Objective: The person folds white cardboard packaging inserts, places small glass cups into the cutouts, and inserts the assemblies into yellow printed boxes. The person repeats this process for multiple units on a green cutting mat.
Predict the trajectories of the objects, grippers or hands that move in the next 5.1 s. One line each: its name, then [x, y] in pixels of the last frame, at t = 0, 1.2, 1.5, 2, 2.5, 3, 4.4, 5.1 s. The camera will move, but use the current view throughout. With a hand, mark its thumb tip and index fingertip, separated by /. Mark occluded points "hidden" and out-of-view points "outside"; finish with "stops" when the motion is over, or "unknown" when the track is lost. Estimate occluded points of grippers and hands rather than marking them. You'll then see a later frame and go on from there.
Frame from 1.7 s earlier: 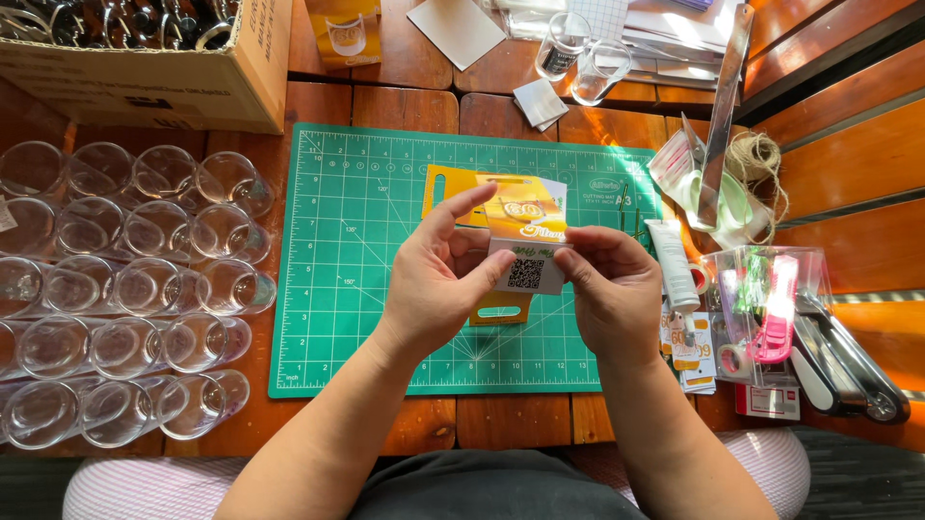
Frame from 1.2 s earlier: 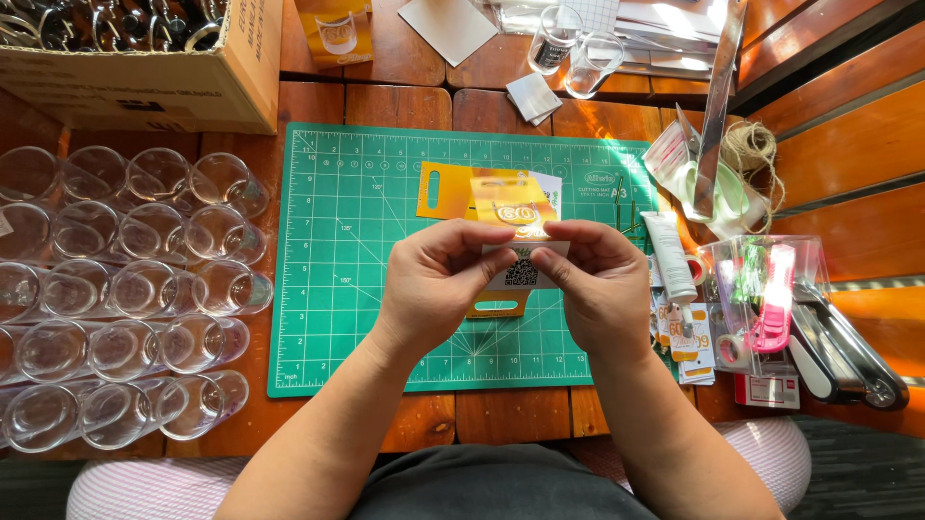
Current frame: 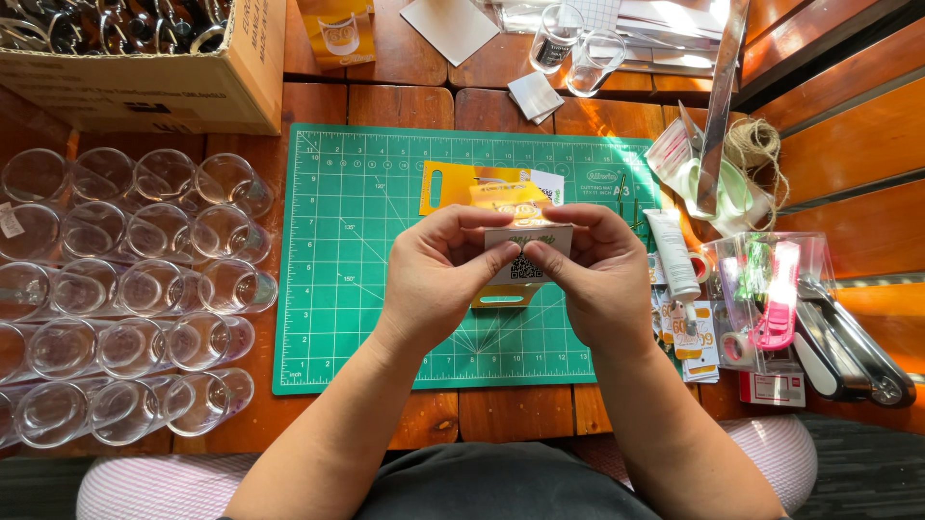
yellow and white cardboard sleeve: [520, 240] [514, 237] [512, 238] [507, 238] [508, 244] [508, 239] [500, 244] [534, 175]
left hand: [524, 249]/[518, 213] [517, 249]/[504, 200] [515, 252]/[504, 201] [502, 245]/[501, 218] [504, 251]/[506, 230] [497, 248]/[485, 200] [523, 269]/[481, 172] [516, 281]/[451, 153]
right hand: [530, 248]/[549, 206] [523, 241]/[540, 217] [526, 248]/[543, 230] [542, 254]/[556, 222] [541, 259]/[553, 243] [551, 257]/[563, 239] [533, 286]/[562, 202] [527, 261]/[597, 181]

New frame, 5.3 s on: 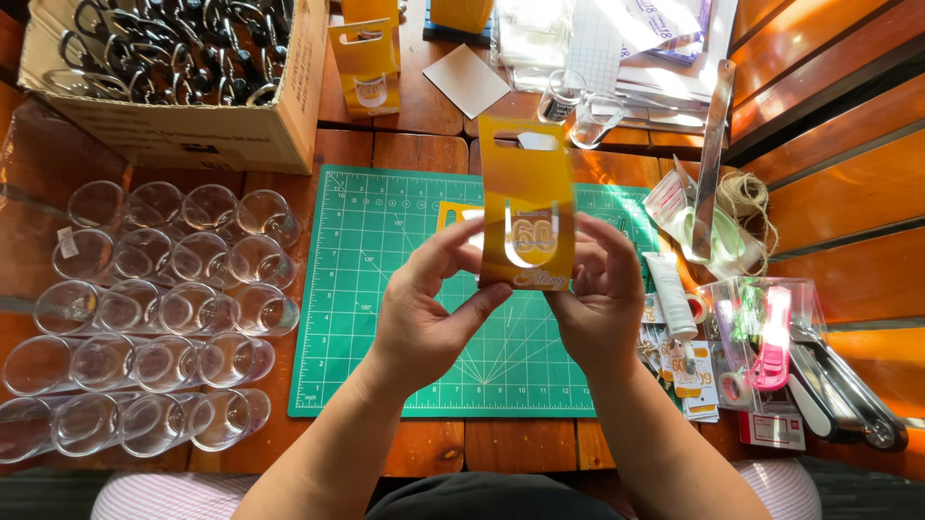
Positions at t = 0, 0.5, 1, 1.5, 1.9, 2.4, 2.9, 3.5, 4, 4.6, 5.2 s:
yellow and white cardboard sleeve: [528, 209] [487, 253] [470, 251] [452, 265] [417, 225] [425, 238] [436, 226] [437, 234] [437, 258] [436, 257] [437, 269]
yellow and white cardboard sleeve: [462, 218] [462, 218] [462, 218] [462, 218] [462, 218] [462, 218] [462, 218] [462, 218] [493, 229] [530, 228] [530, 228]
small printed shot glass: [596, 120] [596, 120] [596, 120] [596, 120] [595, 121] [612, 102] [478, 185] [435, 246] stops
left hand: [507, 289]/[489, 217] [450, 280]/[449, 274] [400, 238]/[392, 186] [461, 272]/[465, 270] [421, 270]/[428, 268] [421, 284]/[424, 277] [428, 265]/[420, 271] [422, 293]/[420, 291] [426, 306]/[424, 303] [426, 290]/[427, 294] [435, 291]/[425, 248]
right hand: [532, 275]/[581, 224] [528, 240]/[555, 218] [538, 265]/[539, 257] [487, 326]/[501, 298] [628, 145]/[614, 111] [622, 114]/[623, 114] [481, 199]/[482, 191] [440, 271]/[434, 241] [499, 247]/[502, 221] [481, 286]/[448, 255] [462, 306]/[449, 310]

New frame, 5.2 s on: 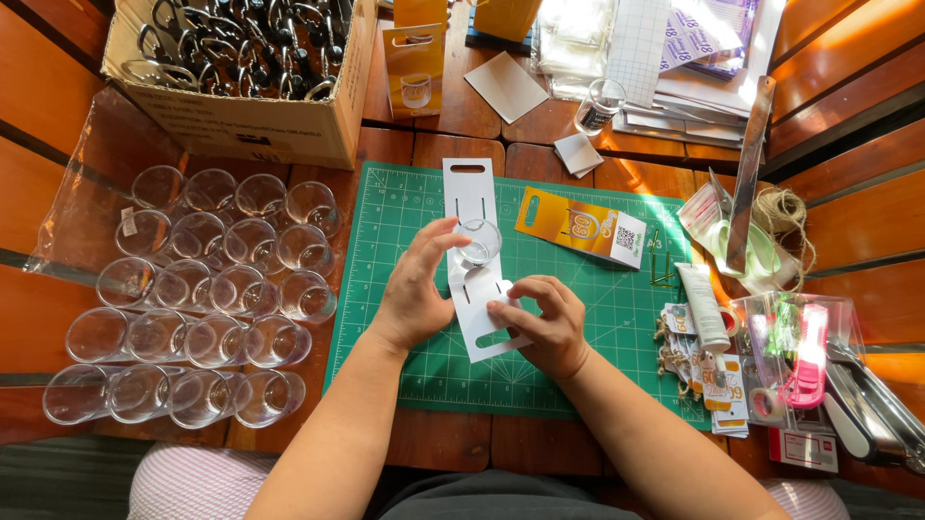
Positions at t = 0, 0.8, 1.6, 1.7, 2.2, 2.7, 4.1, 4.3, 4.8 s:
yellow and white cardboard sleeve: [477, 267] [476, 263] [477, 244] [473, 244] [477, 247] [475, 240] stops
small printed shot glass: [477, 244] [479, 239] [483, 247] [481, 248] [483, 266] [484, 258] [481, 258] [481, 257] [483, 265]
left hand: [472, 289]/[467, 245] [478, 277]/[469, 239] [475, 278]/[479, 227] [483, 282]/[474, 225] [491, 283]/[475, 227] [492, 285]/[470, 233] [492, 282]/[465, 240] stops
right hand: [500, 305]/[488, 307] [491, 290]/[478, 296] [487, 272]/[491, 259] [490, 262]/[492, 258] [494, 262]/[498, 261] [493, 173]/[499, 163] [474, 203]/[476, 199] [475, 207]/[468, 198] [476, 253]/[476, 221]

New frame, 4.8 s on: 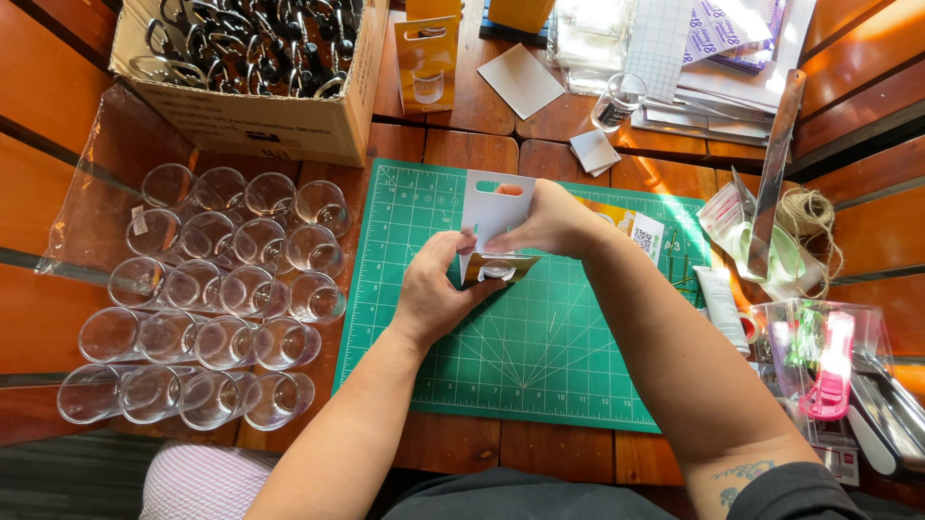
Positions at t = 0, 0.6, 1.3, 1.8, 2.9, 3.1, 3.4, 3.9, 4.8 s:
yellow and white cardboard sleeve: [494, 238] [497, 253] [499, 249] [499, 257] [507, 256] [497, 247] [443, 172] [407, 156] [424, 157]
small printed shot glass: [497, 267] [497, 268] [499, 267] [498, 268] [498, 269] [489, 261] [442, 191] [406, 174] [420, 178]
left hand: [505, 282]/[475, 243] [514, 290]/[474, 218] [517, 284]/[498, 233] [504, 258]/[496, 229] [513, 232]/[503, 235] [500, 214]/[489, 228] [445, 138]/[442, 150] [408, 124]/[402, 131] [431, 193]/[455, 77]
right hand: [490, 255]/[490, 221] [515, 247]/[498, 229] [525, 231]/[510, 241] [517, 256]/[518, 231] [537, 239]/[536, 228] [549, 242]/[553, 221] [593, 360]/[587, 342] [622, 395]/[620, 384] [624, 391]/[628, 372]

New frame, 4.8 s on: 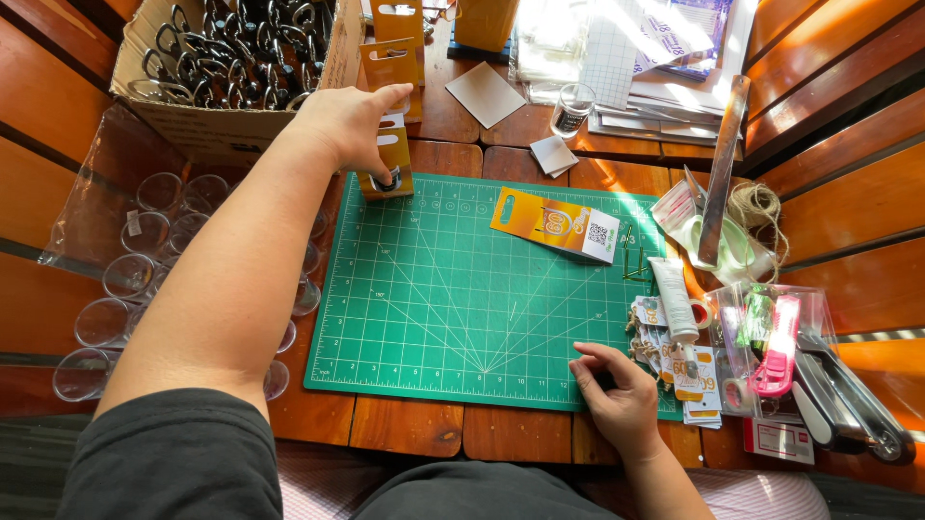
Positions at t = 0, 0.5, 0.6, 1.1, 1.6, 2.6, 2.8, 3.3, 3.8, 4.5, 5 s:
yellow and white cardboard sleeve: [555, 224] [555, 224] [555, 224] [559, 223] [567, 233] [507, 255] stops
small printed shot glass: [571, 111] [571, 111] [571, 111] [571, 111] [571, 111] [571, 114] [582, 100] [517, 236] [512, 252] [512, 245] [515, 239]
left hand: [391, 187]/[409, 85] [385, 185]/[411, 84] [387, 187]/[412, 74] [551, 296]/[562, 253] [451, 210]/[451, 202] [490, 230]/[489, 214] [486, 224]/[491, 211] [484, 223]/[497, 204] [484, 226]/[497, 208] [480, 260]/[507, 218] [504, 266]/[511, 220]
right hand: [575, 367]/[577, 349] [575, 365]/[579, 347] [572, 368]/[578, 346] [578, 269]/[577, 207] [583, 209]/[576, 169] [578, 117]/[580, 112] [589, 110]/[598, 105] [534, 255]/[528, 250] [520, 263]/[517, 260] [538, 312]/[523, 276] [508, 304]/[505, 308]

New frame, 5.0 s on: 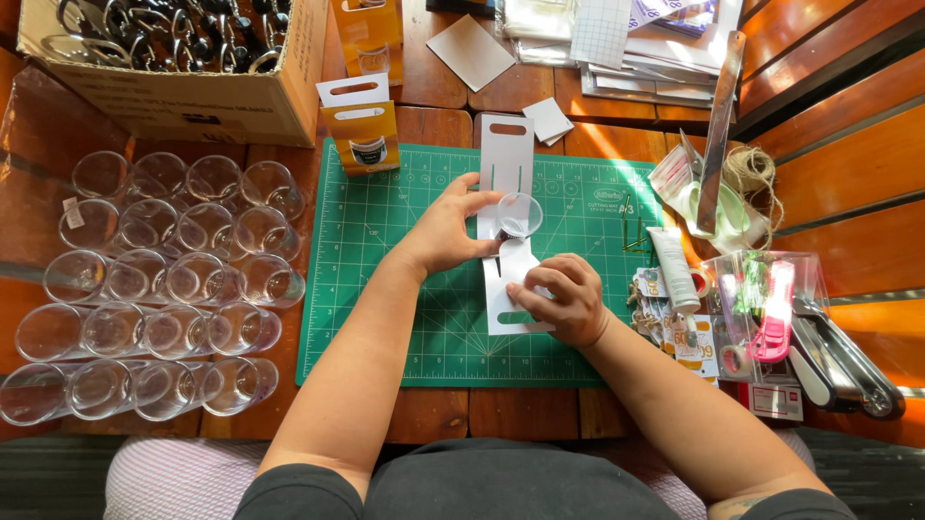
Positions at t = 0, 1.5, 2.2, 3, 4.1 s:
yellow and white cardboard sleeve: [509, 238] [508, 208] [512, 214] [508, 204] [517, 215]
left hand: [505, 247]/[510, 197] [477, 227]/[507, 208] [523, 274]/[505, 211] [523, 256]/[504, 209] [523, 253]/[476, 203]
right hand: [514, 289]/[510, 293] [518, 238]/[523, 233] [513, 244]/[521, 232] [503, 166]/[514, 162] [505, 222]/[515, 198]

